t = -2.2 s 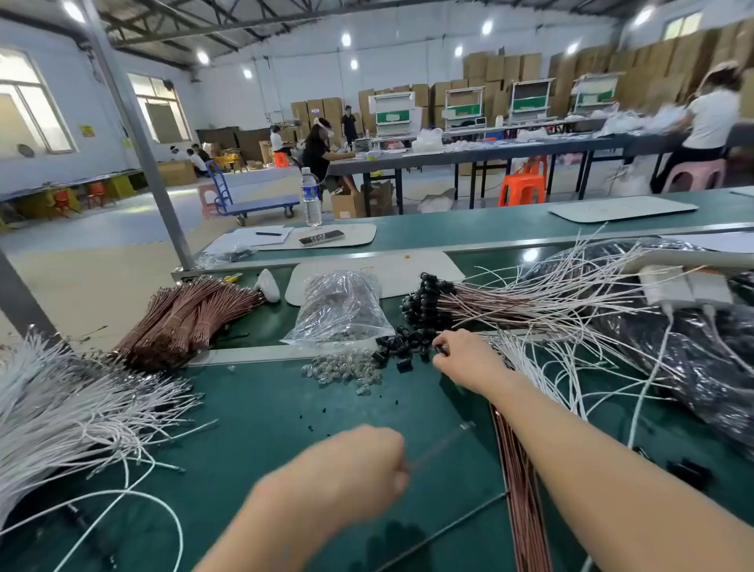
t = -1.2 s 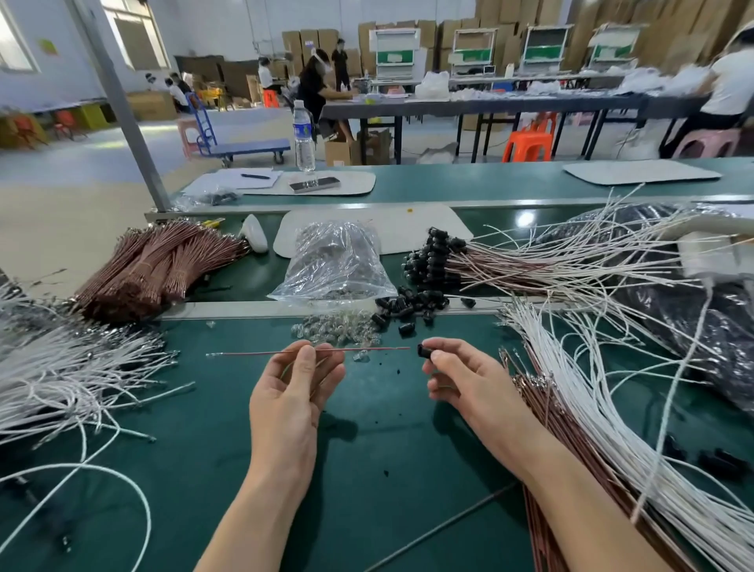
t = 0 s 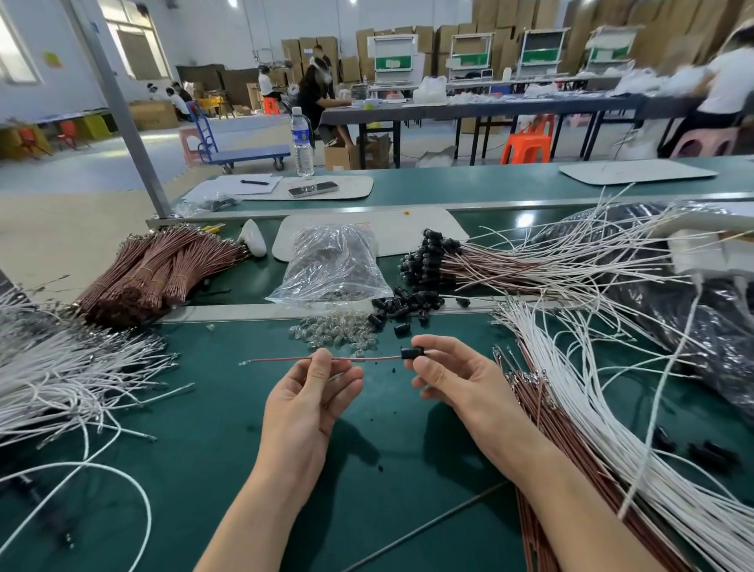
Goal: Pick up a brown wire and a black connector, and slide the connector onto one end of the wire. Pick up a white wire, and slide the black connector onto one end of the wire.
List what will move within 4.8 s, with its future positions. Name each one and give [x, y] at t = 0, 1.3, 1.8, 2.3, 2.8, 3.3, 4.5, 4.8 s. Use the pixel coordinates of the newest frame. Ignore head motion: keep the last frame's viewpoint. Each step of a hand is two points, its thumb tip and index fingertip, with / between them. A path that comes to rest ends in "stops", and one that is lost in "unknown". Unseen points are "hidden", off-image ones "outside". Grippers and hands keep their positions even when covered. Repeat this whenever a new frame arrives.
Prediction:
brown wire: [339, 359] [517, 303] [559, 302] [653, 324] [657, 329] [559, 311] [492, 333] [497, 334]
black connector: [411, 353] [522, 301] [556, 301] [634, 317] [635, 324] [556, 311] [483, 334] [490, 333]
brown wire: [426, 526] [485, 500] [422, 527] [495, 479] stops
white wire: hidden hidden hidden hidden [549, 356] [439, 253] [321, 354] [313, 349]
left hand: [324, 353]/[337, 360] [478, 512]/[458, 476] [446, 413]/[431, 423] [551, 345]/[531, 359] [536, 338]/[537, 359] [392, 220]/[416, 227] [349, 344]/[358, 340] [352, 349]/[363, 350]
right hand: [418, 358]/[408, 338] [531, 308]/[525, 295] [562, 303]/[560, 296] [644, 320]/[647, 311] [645, 324]/[645, 316] [560, 305]/[546, 295] [483, 338]/[475, 320] [494, 338]/[480, 320]

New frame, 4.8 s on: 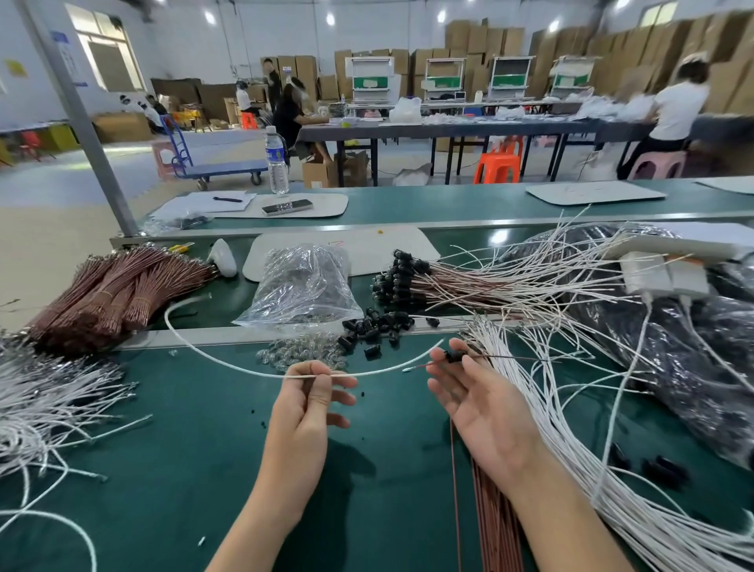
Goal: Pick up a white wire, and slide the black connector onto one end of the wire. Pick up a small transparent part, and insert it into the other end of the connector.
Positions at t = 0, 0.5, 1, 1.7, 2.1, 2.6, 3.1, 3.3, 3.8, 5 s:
brown wire: [462, 356] [464, 351] [443, 356] [439, 362] [442, 361] [427, 375] [419, 376] [419, 379] [372, 363] [422, 381]
black connector: [455, 355] [452, 353] [431, 359] [418, 365] [428, 360] [388, 382] [385, 380] [381, 385] [323, 366] [383, 391]
white wire: [277, 376] [271, 376] [247, 380] [267, 395] [288, 376] [333, 386] [328, 393] [329, 395] [395, 350] [460, 372]
left hand: [317, 376]/[329, 376] [313, 377]/[325, 377] [308, 371]/[317, 368] [313, 368]/[322, 366] [317, 371]/[323, 367] [371, 391]/[377, 388] [373, 385]/[377, 372] [371, 385]/[384, 379] [313, 365]/[331, 359] [375, 395]/[383, 385]
right hand: [459, 359]/[445, 342] [456, 357]/[443, 337] [436, 362]/[418, 343] [424, 366]/[406, 349] [431, 362]/[415, 349] [393, 387]/[375, 368] [404, 370]/[388, 371] [400, 377]/[385, 377] [478, 339]/[465, 338] [389, 385]/[371, 372]

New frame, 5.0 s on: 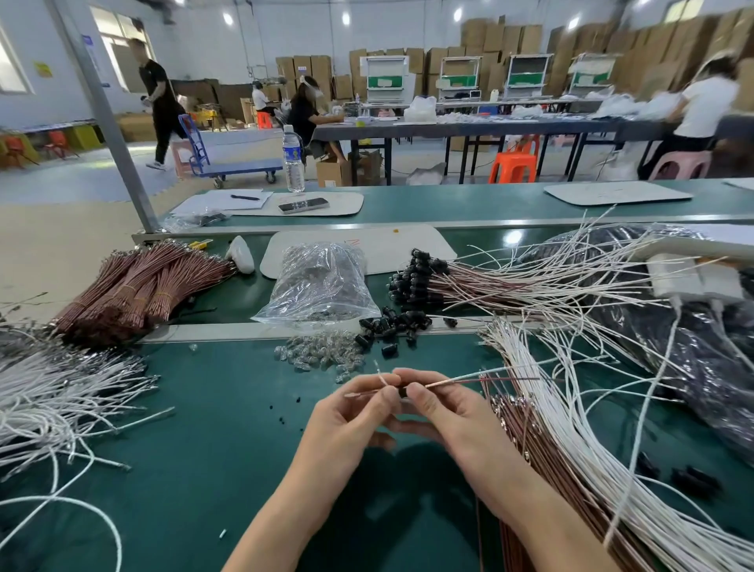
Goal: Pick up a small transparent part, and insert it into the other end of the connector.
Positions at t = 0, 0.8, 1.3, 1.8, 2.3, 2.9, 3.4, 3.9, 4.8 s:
brown wire: [443, 382] [471, 371] [471, 373] [476, 373] [473, 372] [472, 371] [469, 370] [469, 371] [461, 361]
black connector: [403, 390] [429, 381] [427, 385] [444, 378] [443, 379] [441, 383] [436, 385] [436, 387] [435, 379]
white wire: [483, 374] [490, 370] [488, 376] [491, 377] [491, 375] [490, 373] [490, 370] [490, 370] [490, 360]
left hand: [396, 394]/[404, 385] [391, 394]/[399, 376] [392, 394]/[385, 387] [390, 393]/[398, 393] [393, 397]/[399, 397] [385, 394]/[394, 404] [388, 399]/[395, 406] [391, 400]/[400, 408] [393, 406]/[398, 414]
right hand: [409, 385]/[391, 371] [436, 364]/[405, 371] [433, 372]/[410, 374] [418, 392]/[422, 371] [412, 385]/[416, 366] [412, 397]/[412, 361] [406, 399]/[409, 364] stops

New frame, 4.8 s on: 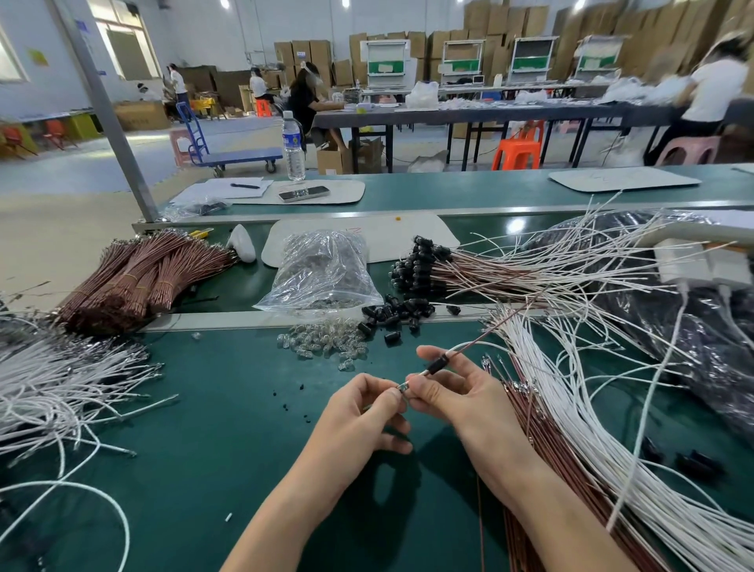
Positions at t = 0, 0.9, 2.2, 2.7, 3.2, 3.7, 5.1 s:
brown wire: [464, 347] [470, 350] [478, 354] [494, 354] [490, 356] [489, 356] [480, 358]
black connector: [437, 364] [441, 366] [450, 363] [466, 358] [463, 360] [465, 361] [455, 364]
white wire: [492, 346] [495, 350] [497, 349] [509, 352] [508, 354] [507, 354] [497, 356]
left hand: [395, 392]/[400, 400] [398, 389]/[406, 400] [381, 374]/[387, 379] [360, 348]/[361, 353] [399, 371]/[408, 361] [398, 375]/[407, 367] [412, 388]/[415, 377]
right hand: [410, 382]/[413, 354] [409, 381]/[403, 387] [410, 378]/[405, 384] [431, 368]/[419, 369] [427, 367]/[416, 371] [428, 368]/[416, 367] [422, 375]/[407, 377]

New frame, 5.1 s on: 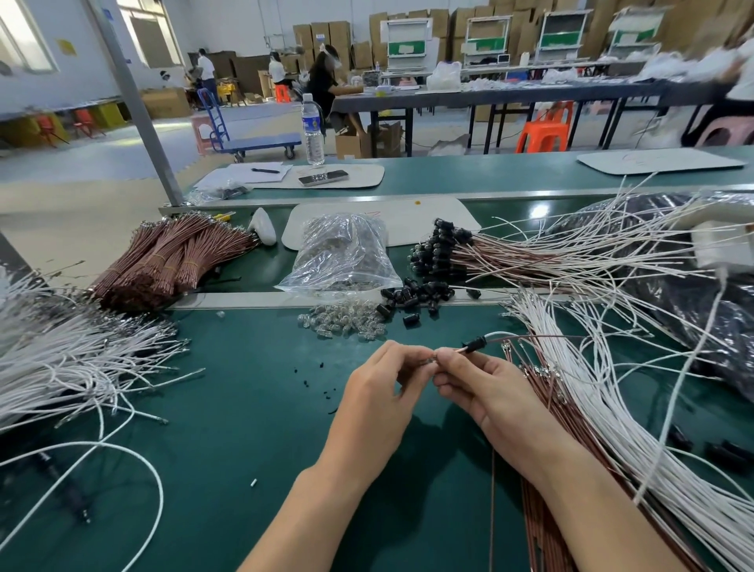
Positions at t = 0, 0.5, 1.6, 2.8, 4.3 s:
brown wire: [501, 339] [490, 326] [498, 327] [503, 353] [489, 354]
black connector: [475, 344] [459, 333] [444, 342] [428, 349] [400, 358]
white wire: [518, 337] [514, 331] [514, 327] [518, 335] [498, 355]
small transparent part: [429, 362] [418, 346] [428, 346] hidden hidden
left hand: [431, 368]/[434, 356] [416, 352]/[418, 345] [423, 355]/[425, 347] [430, 353]/[425, 337] [414, 348]/[395, 374]
right hand: [442, 354]/[426, 357] [474, 324]/[451, 322] [458, 338]/[441, 325] [442, 347]/[448, 345] [429, 359]/[430, 358]

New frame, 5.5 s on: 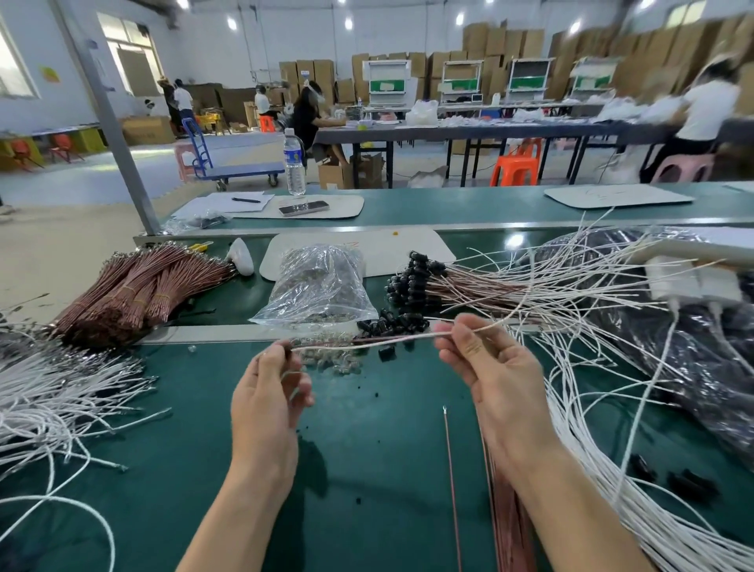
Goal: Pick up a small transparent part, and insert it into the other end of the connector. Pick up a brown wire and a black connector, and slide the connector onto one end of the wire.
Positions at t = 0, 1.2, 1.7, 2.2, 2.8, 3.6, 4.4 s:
brown wire: [371, 340] [493, 283] hidden hidden hidden hidden hidden
black connector: [284, 350] [433, 267] hidden hidden hidden hidden hidden
brown wire: [452, 489] [457, 499] [329, 461] [288, 361] [318, 356] [332, 358] [347, 352]
white wire: [436, 335] [532, 276] hidden hidden hidden hidden hidden
black connector: hidden hidden hidden [387, 353] [428, 354] [417, 365] [418, 360]
left hand: [280, 346]/[296, 349] [456, 420]/[417, 434] [366, 371]/[359, 373] [267, 364]/[268, 354] [288, 356]/[292, 349] [300, 355]/[303, 347] [309, 348]/[316, 349]
right hand: [461, 331]/[455, 318] [496, 299]/[477, 290] [445, 332]/[434, 326] [386, 347]/[387, 341] [437, 353]/[435, 337] [418, 366]/[422, 350] [423, 365]/[420, 349]

